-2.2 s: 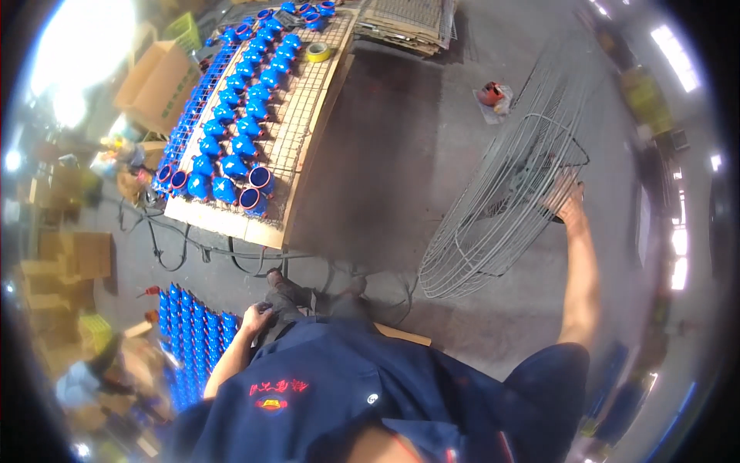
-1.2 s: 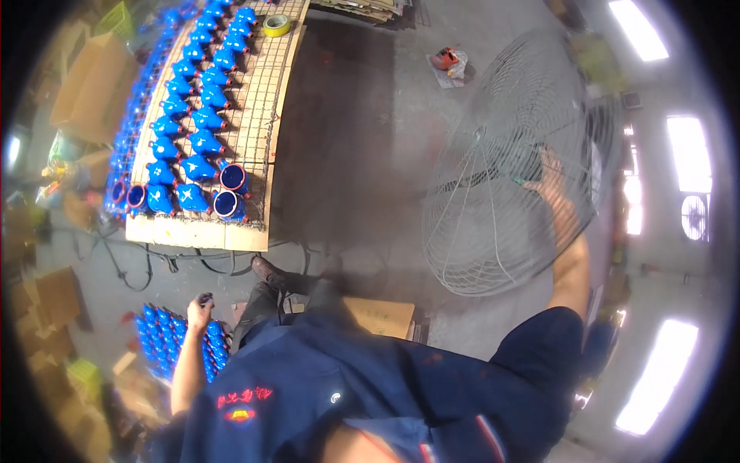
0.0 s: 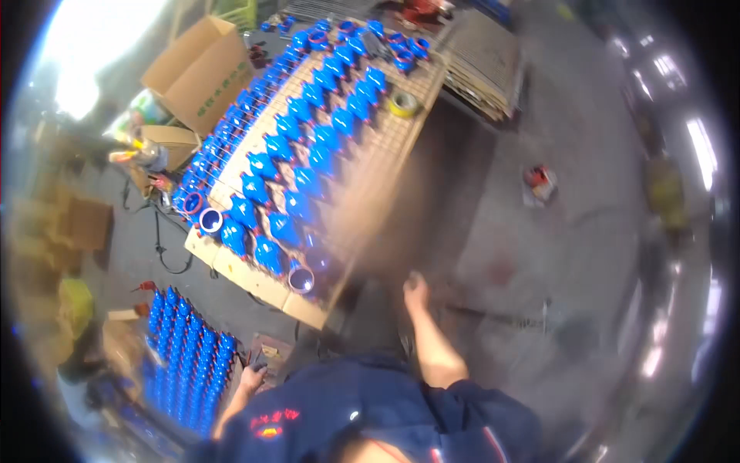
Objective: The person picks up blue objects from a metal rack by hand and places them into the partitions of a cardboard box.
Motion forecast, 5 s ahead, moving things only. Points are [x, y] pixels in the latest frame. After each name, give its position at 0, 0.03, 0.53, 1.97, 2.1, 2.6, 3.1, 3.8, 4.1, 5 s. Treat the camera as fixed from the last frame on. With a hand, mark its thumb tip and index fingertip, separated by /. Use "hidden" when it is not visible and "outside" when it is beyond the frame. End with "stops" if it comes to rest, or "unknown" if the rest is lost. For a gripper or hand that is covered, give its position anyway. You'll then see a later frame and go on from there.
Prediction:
small dark handheld device: [258, 363] [255, 358] [315, 381] hidden hidden hidden [88, 308] [66, 212] hidden hidden
left hand: [258, 365]/[257, 360] [255, 365]/[254, 361] [322, 376]/[316, 375] [182, 376]/[183, 372] [159, 366]/[161, 362] [146, 325]/[149, 326] [90, 305]/[92, 303] [68, 209]/[71, 210] [70, 193]/[71, 193] [112, 73]/[113, 74]
right hand: [402, 295]/[406, 288] [398, 261]/[401, 253] [406, 111]/[405, 113] unknown

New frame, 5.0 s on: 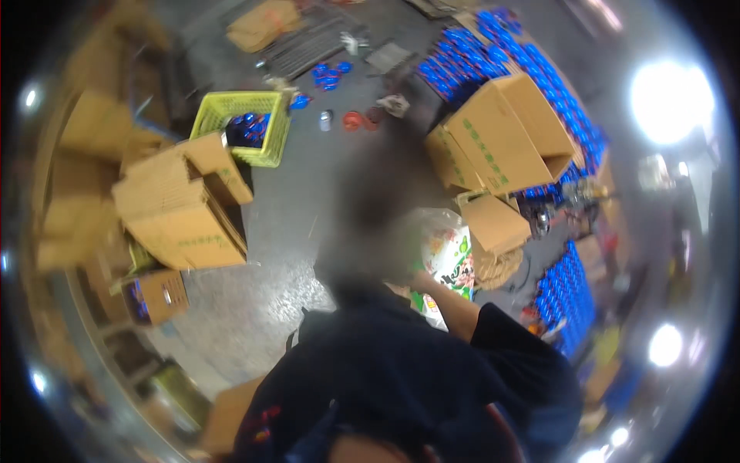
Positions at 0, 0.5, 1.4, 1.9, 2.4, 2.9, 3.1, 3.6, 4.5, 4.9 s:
small dark handheld device: hidden hidden [441, 40] [474, 36] [479, 30] [479, 33] [478, 35] [477, 32] [422, 5] outside
open partitioned cardboard box: [509, 134] [509, 134] [509, 134] [509, 134] [509, 134] [509, 134] [509, 134] [494, 152] [470, 188] [464, 197]
left hand: [289, 356]/[286, 354] [230, 160]/[230, 163] [444, 43]/[445, 49] [476, 33]/[478, 36] [478, 24]/[481, 31] [476, 26]/[476, 33] [474, 28]/[477, 38] [476, 29]/[476, 41] [474, 25]/[479, 23] [407, 1]/[404, 0]
right hand: [391, 282]/[394, 279] [414, 209]/[415, 210] [470, 56]/[464, 60] [475, 46]/[473, 48] [480, 25]/[474, 35] [478, 27]/[473, 38] [476, 29]/[469, 39] [501, 146]/[513, 166] [473, 185]/[488, 206] [462, 192]/[459, 209]

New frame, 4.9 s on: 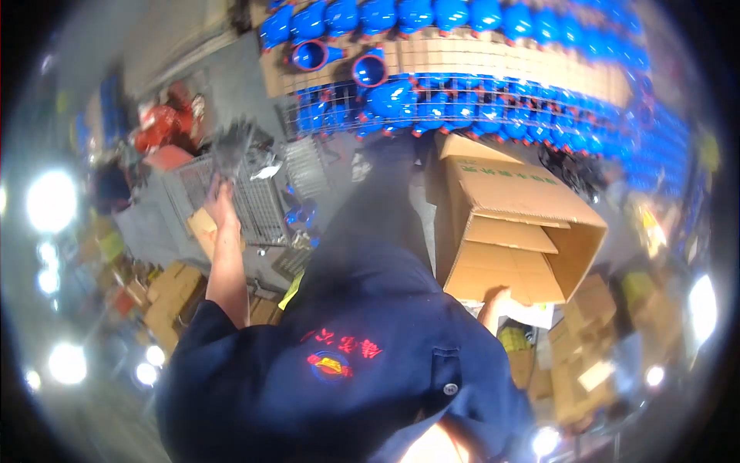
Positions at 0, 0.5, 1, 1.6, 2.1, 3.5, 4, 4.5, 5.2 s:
small dark handheld device: [215, 191] [429, 145] [497, 169] hidden hidden hidden hidden hidden hidden
open partitioned cardboard box: [518, 231] [505, 230] [517, 213] [526, 225] stops
white and green printed sack: [527, 298] [527, 298] [527, 298] [527, 298] [526, 306] [543, 320] [550, 314] [550, 319] [551, 327]
left hand: [221, 183]/[215, 174] [433, 159]/[441, 143] [505, 177]/[507, 164] [570, 228]/[594, 212] [513, 339]/[519, 342] [564, 327]/[564, 323] [568, 322]/[566, 322] [562, 319]/[561, 316] [554, 328]/[550, 324]
right hand: [507, 283]/[512, 296] [506, 282]/[512, 286] [512, 272]/[521, 274] [462, 304]/[458, 301] [486, 302]/[483, 296] [518, 289]/[525, 287] [515, 277]/[517, 273] [510, 279]/[525, 287] [498, 291]/[509, 296]

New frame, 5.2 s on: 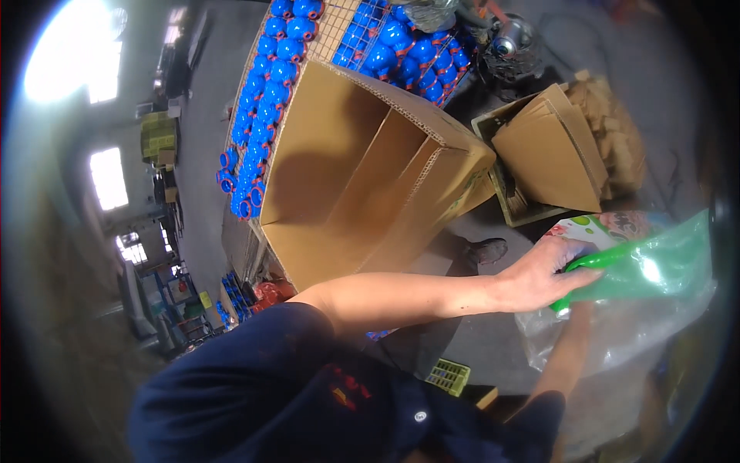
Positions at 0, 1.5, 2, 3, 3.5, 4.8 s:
white and green printed sack: [624, 278] [466, 261] stops
bundle of small cardboard separators: hidden hidden [272, 120] [263, 209] [314, 243] [253, 215]
blue housing with red rims: hidden hidden [280, 198] [280, 198] [280, 198] [246, 250]
left hand: [598, 274]/[596, 273] [303, 137]/[288, 114] [278, 134]/[265, 116] [246, 217]/[267, 200] [299, 221]/[300, 223] [261, 197]/[265, 196]
right hand: [590, 291]/[614, 285] [293, 133]/[310, 126] [315, 271]/[322, 253] [253, 235]/[264, 206] [261, 235]/[267, 217] [214, 222]/[214, 205]

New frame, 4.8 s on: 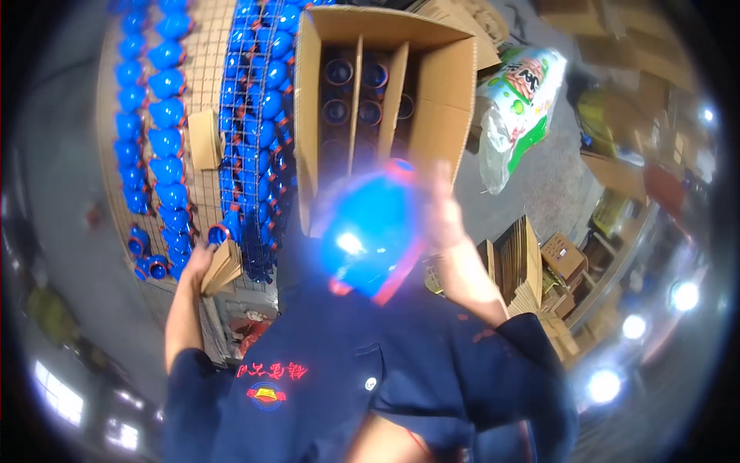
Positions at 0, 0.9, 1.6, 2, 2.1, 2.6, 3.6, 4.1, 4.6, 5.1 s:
bundle of small cardboard separators: [222, 266] [217, 172] [258, 198] [231, 230] [228, 236] [245, 223] [245, 231] [254, 236] [250, 236] [275, 250]
blue housing with red rims: [372, 234] [417, 109] [417, 97] [417, 90] [415, 88] [410, 80] stops
blue housing with red rims: [219, 236] [228, 116] [251, 127] [226, 158] [221, 164] [243, 153] [238, 157] [246, 162] [244, 163] [266, 162]
long cardboard divider: [394, 102] [394, 102] [394, 102] [394, 102] [394, 102] [394, 102] [406, 119] [412, 114] [394, 102] [391, 103]
left hand: [216, 240]/[217, 238] [213, 129]/[226, 128] [230, 157]/[236, 155] [225, 182]/[236, 182] [227, 183]/[241, 184] [226, 180]/[248, 187] [225, 185]/[241, 190] [235, 189]/[248, 191] [242, 188]/[254, 190] [257, 194]/[267, 197]
right hand: [432, 172]/[363, 181] [421, 72]/[419, 66] [414, 75]/[418, 69] [404, 60]/[411, 60] [409, 63]/[416, 62] [320, 88]/[337, 70] [378, 76]/[377, 70] [376, 113]/[370, 102] [328, 114]/[336, 113] [392, 120]/[400, 116]

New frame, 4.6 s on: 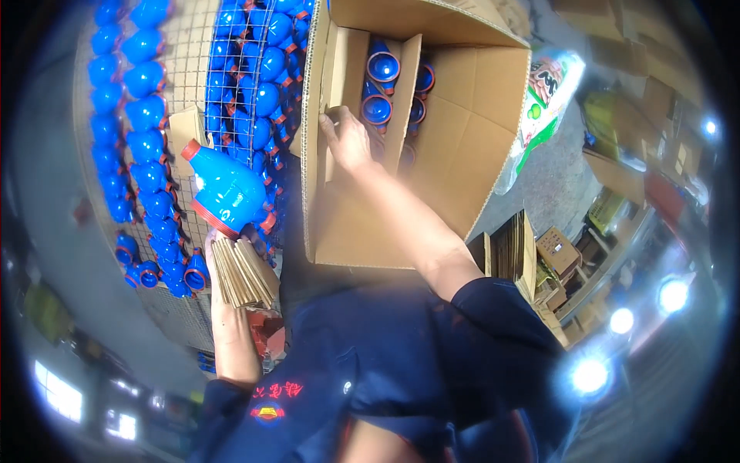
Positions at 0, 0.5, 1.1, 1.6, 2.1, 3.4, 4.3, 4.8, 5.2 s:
bundle of small cardboard separators: [245, 274] [276, 292] [277, 319] [233, 279] [236, 336] [225, 316] [256, 273] [308, 289] [339, 286]
blue housing with red rims: [229, 191] [255, 188] [356, 155] hidden hidden hidden hidden hidden [356, 166]
blue housing with red rims: [197, 273] [197, 273] [197, 273] [207, 261] [210, 293] [411, 166] hidden hidden [395, 171]
blue housing with red rims: [148, 275] [148, 275] [148, 275] [148, 275] [148, 275] [214, 256] [263, 192] [392, 218] [443, 131]
long cardboard divider: [350, 102] [372, 107] stops
long cardboard divider: [404, 104] [406, 113] hidden hidden hidden [417, 115] stops
left hand: [230, 220]/[244, 219] [249, 230]/[261, 231] [245, 287]/[266, 281] [208, 271]/[204, 275] [216, 311]/[222, 299] [210, 278]/[229, 281] [243, 226]/[275, 227] [340, 222]/[367, 255] [322, 274]/[329, 242]
right hand: [326, 117]/[334, 113] [408, 136]/[416, 129] [359, 129]/[366, 128] [387, 124]/[395, 110] [195, 254]/[199, 228] [441, 128]/[404, 126] [378, 137]/[391, 133] [397, 265]/[371, 233] [447, 104]/[453, 115]

